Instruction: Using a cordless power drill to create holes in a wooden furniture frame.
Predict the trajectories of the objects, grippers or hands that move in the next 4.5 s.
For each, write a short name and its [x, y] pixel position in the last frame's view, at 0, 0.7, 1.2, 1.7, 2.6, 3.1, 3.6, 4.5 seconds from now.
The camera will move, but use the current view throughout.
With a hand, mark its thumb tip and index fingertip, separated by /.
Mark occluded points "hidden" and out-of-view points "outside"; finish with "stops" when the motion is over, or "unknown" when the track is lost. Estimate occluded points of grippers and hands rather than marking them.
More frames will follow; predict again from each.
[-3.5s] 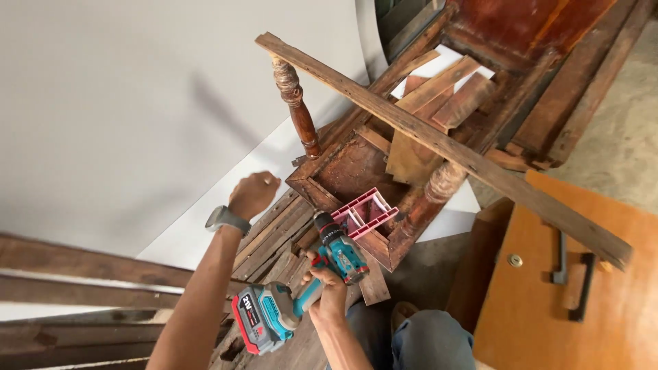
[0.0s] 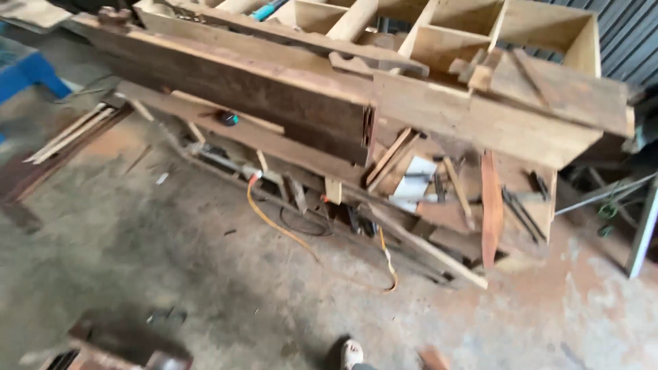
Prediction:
thin light wooden stick: [389, 155] [396, 153] [453, 221] outside hidden hidden hidden outside
right hand: [402, 340]/[404, 353] [385, 184]/[394, 186] [416, 272]/[406, 268] outside outside unknown

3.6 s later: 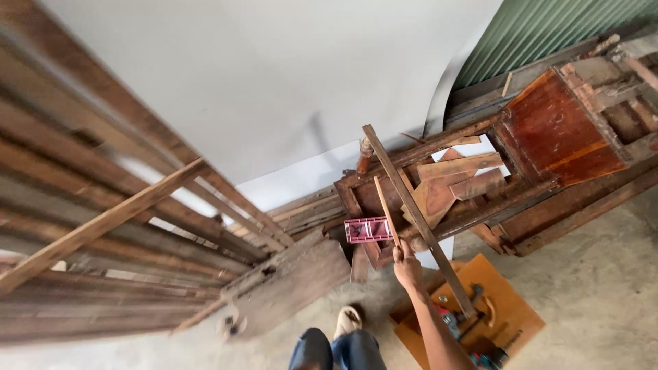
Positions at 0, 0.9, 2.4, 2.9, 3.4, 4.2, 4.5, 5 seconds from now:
thin light wooden stick: [389, 216] [369, 200] [373, 194] [373, 193] [371, 195] [374, 195] [373, 192] [369, 196]
left hand: outside/[318, 358] [381, 165]/[361, 141] [374, 165]/[361, 143] [375, 163]/[363, 144] [370, 158]/[363, 143] [368, 155]/[363, 141] stops
right hand: [397, 253]/[396, 243] [374, 220]/[377, 210] [387, 218]/[387, 202] [388, 216]/[387, 204] [379, 218]/[384, 204] [390, 212]/[388, 205] [384, 210]/[384, 205] [370, 212]/[373, 203]

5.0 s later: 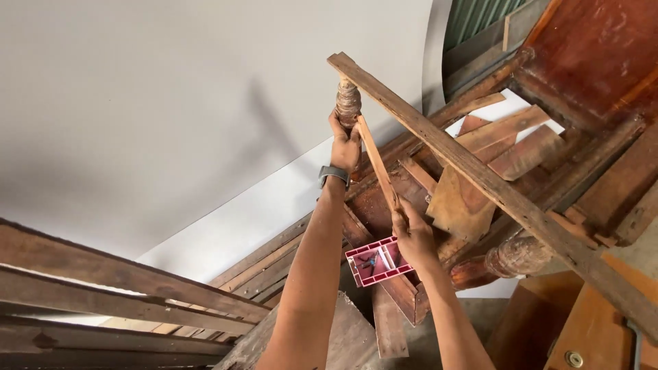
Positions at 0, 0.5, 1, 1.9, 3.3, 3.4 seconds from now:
thin light wooden stick: [382, 177] [383, 177] [394, 172] [419, 189] [425, 189] [425, 189]
left hand: [355, 124]/[339, 107] [353, 121]/[340, 105] [355, 121]/[340, 105] [364, 120]/[344, 102] [378, 118]/[343, 108] [378, 119]/[344, 109]
right hand: [392, 215]/[393, 200] [398, 220]/[396, 202] [412, 208]/[410, 195] [420, 217]/[418, 181] [419, 207]/[422, 185] [418, 209]/[422, 185]

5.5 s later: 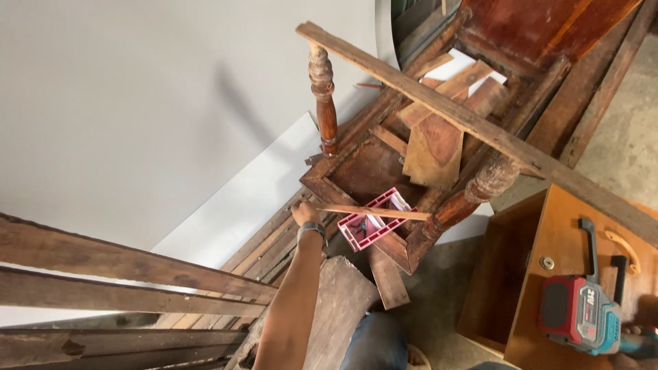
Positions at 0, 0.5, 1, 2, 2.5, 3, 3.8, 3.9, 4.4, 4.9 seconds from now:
teal cordless drill: hidden hidden hidden [361, 175] [367, 163] [390, 147] [377, 146] [386, 148] [356, 171] [357, 157]
left hand: [303, 204]/[298, 204] [273, 156]/[261, 153] [337, 35]/[304, 49] [330, 51]/[322, 48] [324, 51]/[315, 47] stops

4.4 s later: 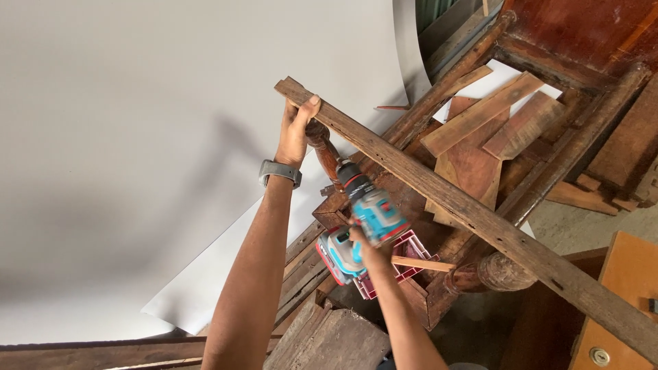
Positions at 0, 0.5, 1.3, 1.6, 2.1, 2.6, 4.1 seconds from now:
teal cordless drill: [362, 224] [359, 213] [364, 230] [355, 220] [393, 215] [352, 230] [363, 207]
left hand: [316, 102]/[310, 90] [315, 102]/[309, 90] [316, 103]/[309, 90] [315, 102]/[307, 89] [315, 102]/[306, 86] [315, 103]/[306, 87] [317, 100]/[311, 105]
right hand: [354, 231]/[361, 221] [344, 233]/[377, 202] [347, 227]/[350, 225] [344, 229]/[352, 220] [380, 204]/[386, 203] [339, 234]/[343, 227] [359, 239]/[388, 201]

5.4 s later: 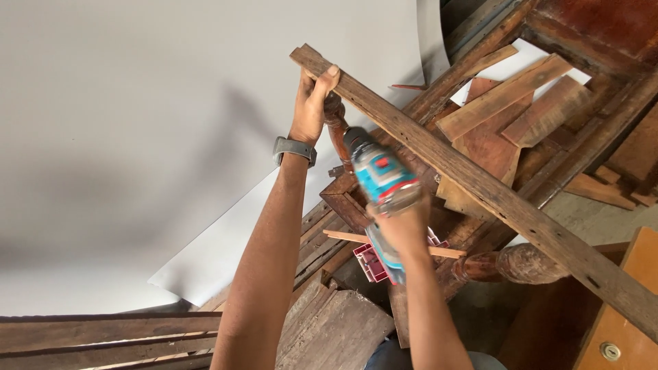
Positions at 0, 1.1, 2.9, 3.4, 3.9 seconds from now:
teal cordless drill: [382, 190] [390, 218] outside outside outside
thin light wooden stick: [362, 238] [362, 238] [361, 280] [367, 274] [370, 285]
left hand: [334, 69]/[325, 78] [332, 78]/[334, 85] [377, 287]/[378, 289] [359, 275]/[376, 298] [362, 292]/[384, 313]
right hand: [371, 216]/[394, 170] [364, 221]/[388, 198] outside unknown

